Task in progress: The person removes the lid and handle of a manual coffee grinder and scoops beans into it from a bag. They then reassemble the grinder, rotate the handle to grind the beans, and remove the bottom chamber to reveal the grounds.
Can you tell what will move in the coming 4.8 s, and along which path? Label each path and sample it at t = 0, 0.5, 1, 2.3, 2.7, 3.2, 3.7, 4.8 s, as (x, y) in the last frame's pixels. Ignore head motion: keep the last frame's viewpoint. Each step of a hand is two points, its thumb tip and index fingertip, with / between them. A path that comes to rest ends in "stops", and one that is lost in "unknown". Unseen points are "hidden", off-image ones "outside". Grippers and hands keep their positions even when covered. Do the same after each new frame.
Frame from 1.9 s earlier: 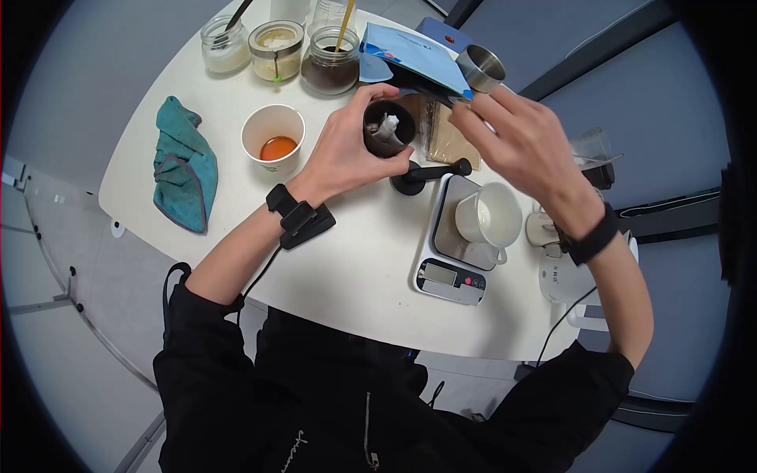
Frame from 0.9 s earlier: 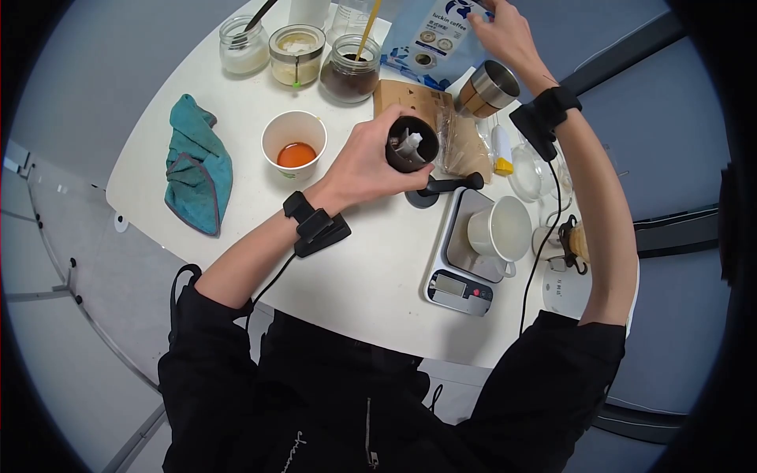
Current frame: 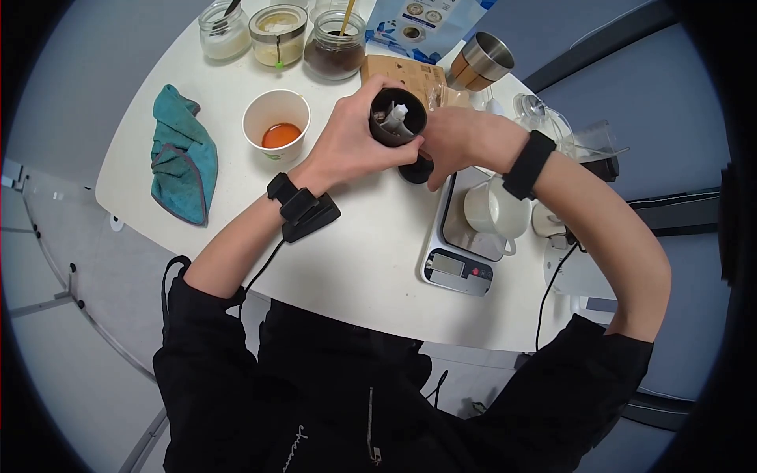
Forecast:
manual coffee grinder body: (396, 119) (396, 120) (397, 120) (396, 119) (393, 126) (389, 130) (386, 131) (384, 142)
round black grinder lid: (414, 170) (413, 170) (418, 157) (429, 110) (400, 102) (388, 117) stops
black grinder crank handle: hidden hidden hidden (459, 138) (438, 105) (415, 113) (434, 109) (430, 111)
left hand: (418, 145)/(405, 96) (419, 144)/(403, 97) (419, 145)/(405, 97) (417, 144)/(401, 95) (416, 143)/(404, 95) (416, 147)/(405, 105) (414, 148)/(410, 97) (375, 87)/(411, 91)
right hand: (437, 185)/(429, 152) (429, 180)/(408, 151) (425, 174)/(401, 144) (435, 130)/(409, 91) (432, 120)/(392, 75) (428, 122)/(382, 92) (426, 124)/(373, 84) (426, 143)/(385, 85)

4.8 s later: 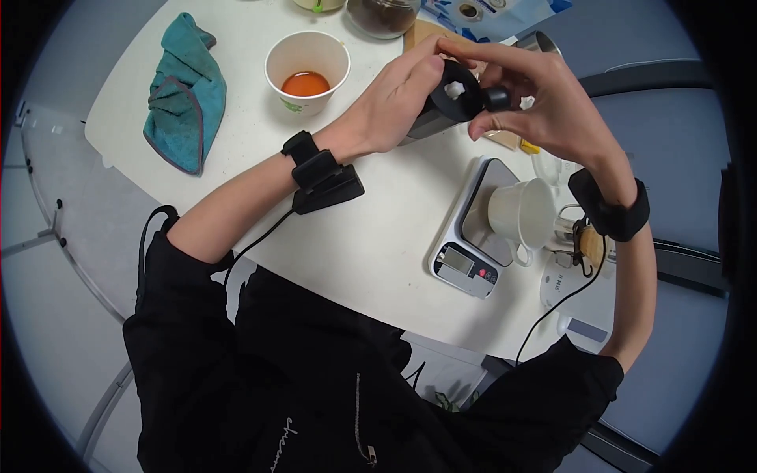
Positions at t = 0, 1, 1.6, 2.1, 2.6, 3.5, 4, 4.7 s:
manual coffee grinder body: (433, 117) (432, 106) (432, 105) (432, 106) (432, 105) (433, 104) (424, 91) (422, 93)
round black grinder lid: (455, 91) (439, 90) (439, 90) (438, 91) (437, 91) (441, 92) (432, 79) (431, 79)
black grinder crank handle: (497, 98) (482, 86) (479, 75) (511, 131) (464, 88) (497, 89) (485, 110) (473, 126)
left hand: (442, 53)/(473, 69) (470, 128)/(463, 69) (476, 134)/(470, 76) (470, 133)/(475, 75) (479, 134)/(470, 78) (473, 134)/(462, 82) (459, 112)/(455, 64) (464, 118)/(457, 63)
right hand: (478, 131)/(450, 55) (487, 94)/(458, 72) (481, 98)/(468, 83) (472, 106)/(471, 85) (472, 96)/(467, 67) (528, 103)/(539, 69) (518, 143)/(534, 142) (488, 178)/(504, 170)

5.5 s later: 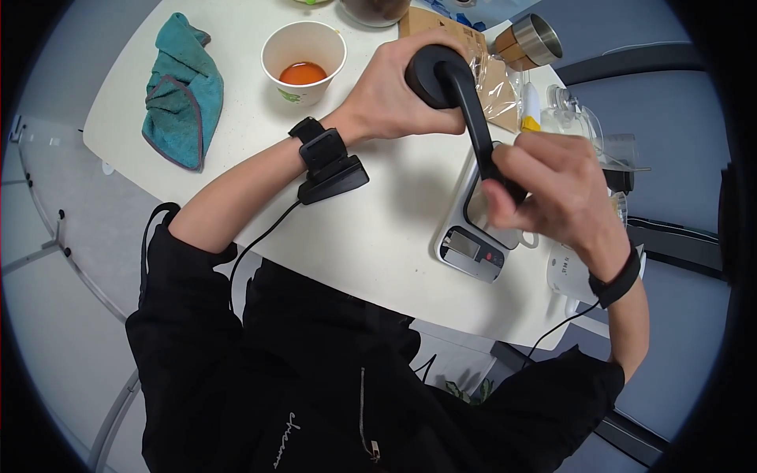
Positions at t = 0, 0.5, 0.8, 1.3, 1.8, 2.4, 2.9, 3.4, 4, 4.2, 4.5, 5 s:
manual coffee grinder body: (428, 90) (425, 86) (435, 97) (451, 115) (450, 110) (444, 106) (448, 109) (451, 112) (450, 106) (446, 105) (448, 106) (451, 110)
round black grinder lid: (436, 77) (432, 73) (441, 85) (454, 106) (459, 95) (453, 92) (446, 114) (457, 97) (457, 91) (454, 90) (456, 92) (458, 95)
black grinder crank handle: (475, 119) (462, 115) (472, 102) (485, 85) (494, 72) (480, 133) (473, 93) (466, 64) (501, 111) (477, 127) (472, 94) (463, 55)
left hand: (467, 120)/(464, 64) (469, 111)/(460, 58) (428, 188)/(442, 146) (489, 132)/(481, 79) (486, 123)/(468, 72) (481, 122)/(469, 70) (478, 134)/(470, 82) (483, 123)/(465, 78) (481, 119)/(467, 69) (482, 123)/(467, 69) (462, 149)/(457, 91) (488, 121)/(469, 70)
right hand: (500, 183)/(510, 176) (468, 180)/(475, 172) (380, 141)/(389, 132) (386, 11)/outside (521, 39)/(535, 42) (486, 195)/(495, 186) (342, 26)/(367, 18) outside (538, 132)/(546, 128) (487, 176)/(494, 168) (351, 99)/(356, 84) outside

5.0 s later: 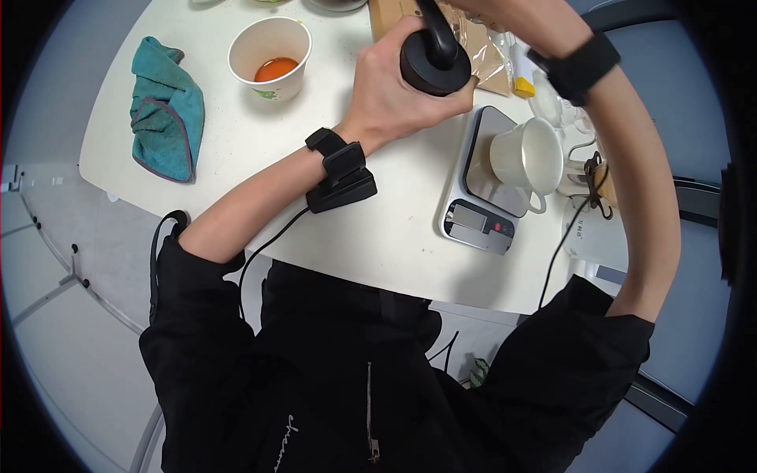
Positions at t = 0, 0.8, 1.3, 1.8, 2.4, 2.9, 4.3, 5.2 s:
manual coffee grinder body: (431, 79) (428, 73) (424, 59) hidden hidden (423, 78) hidden hidden
black grinder crank handle: (434, 21) (483, 84) (436, 61) hidden hidden (448, 27) hidden hidden
left hand: (472, 85)/(443, 35) (466, 88)/(445, 39) (449, 103)/(433, 48) (434, 106)/(424, 60) (443, 102)/(433, 55) (457, 82)/(432, 37) unknown
right hand: outside (528, 94)/(533, 94) (403, 126)/(402, 112) (282, 48)/(311, 39) (255, 10)/outside outside unknown

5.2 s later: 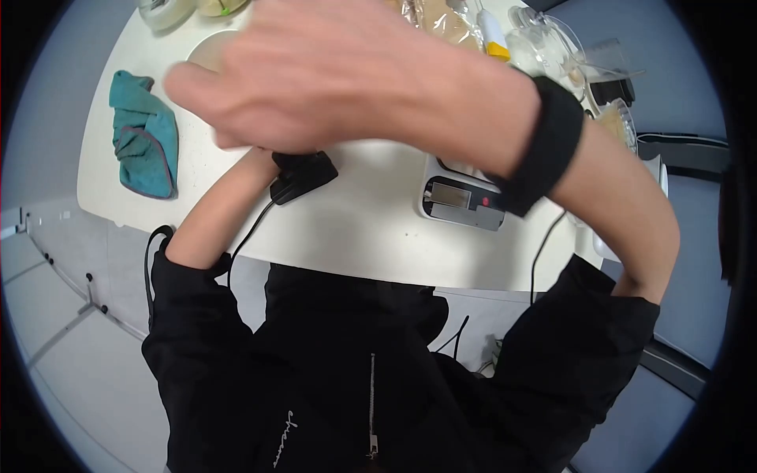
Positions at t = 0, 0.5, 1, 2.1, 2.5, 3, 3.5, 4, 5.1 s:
black grinder crank handle: hidden hidden (394, 26) (377, 2) (422, 18) (335, 51) (347, 6) (420, 18) (365, 3)

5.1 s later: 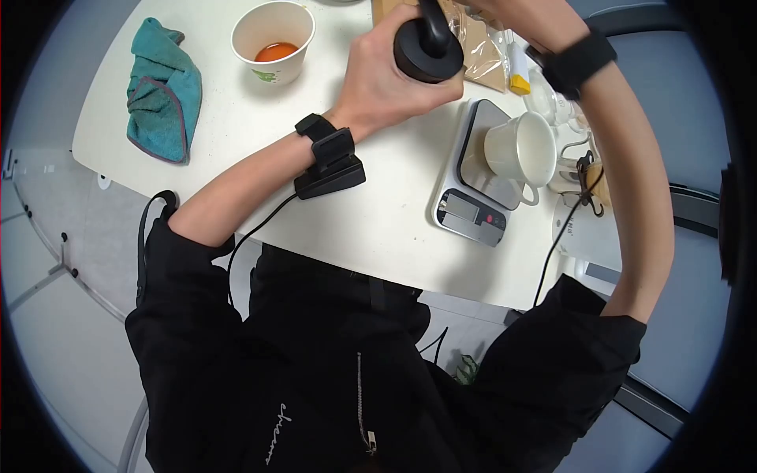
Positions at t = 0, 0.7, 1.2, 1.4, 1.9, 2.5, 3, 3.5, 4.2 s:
black grinder crank handle: (433, 17) (430, 59) (445, 22) (480, 49) (478, 46) (475, 43) (457, 35) (439, 28) hidden
right hand: outside (415, 130)/(411, 120) outside (520, 51)/(523, 45) (359, 72)/(337, 55) (522, 41)/(536, 46) (322, 66)/(341, 38) outside (291, 13)/outside

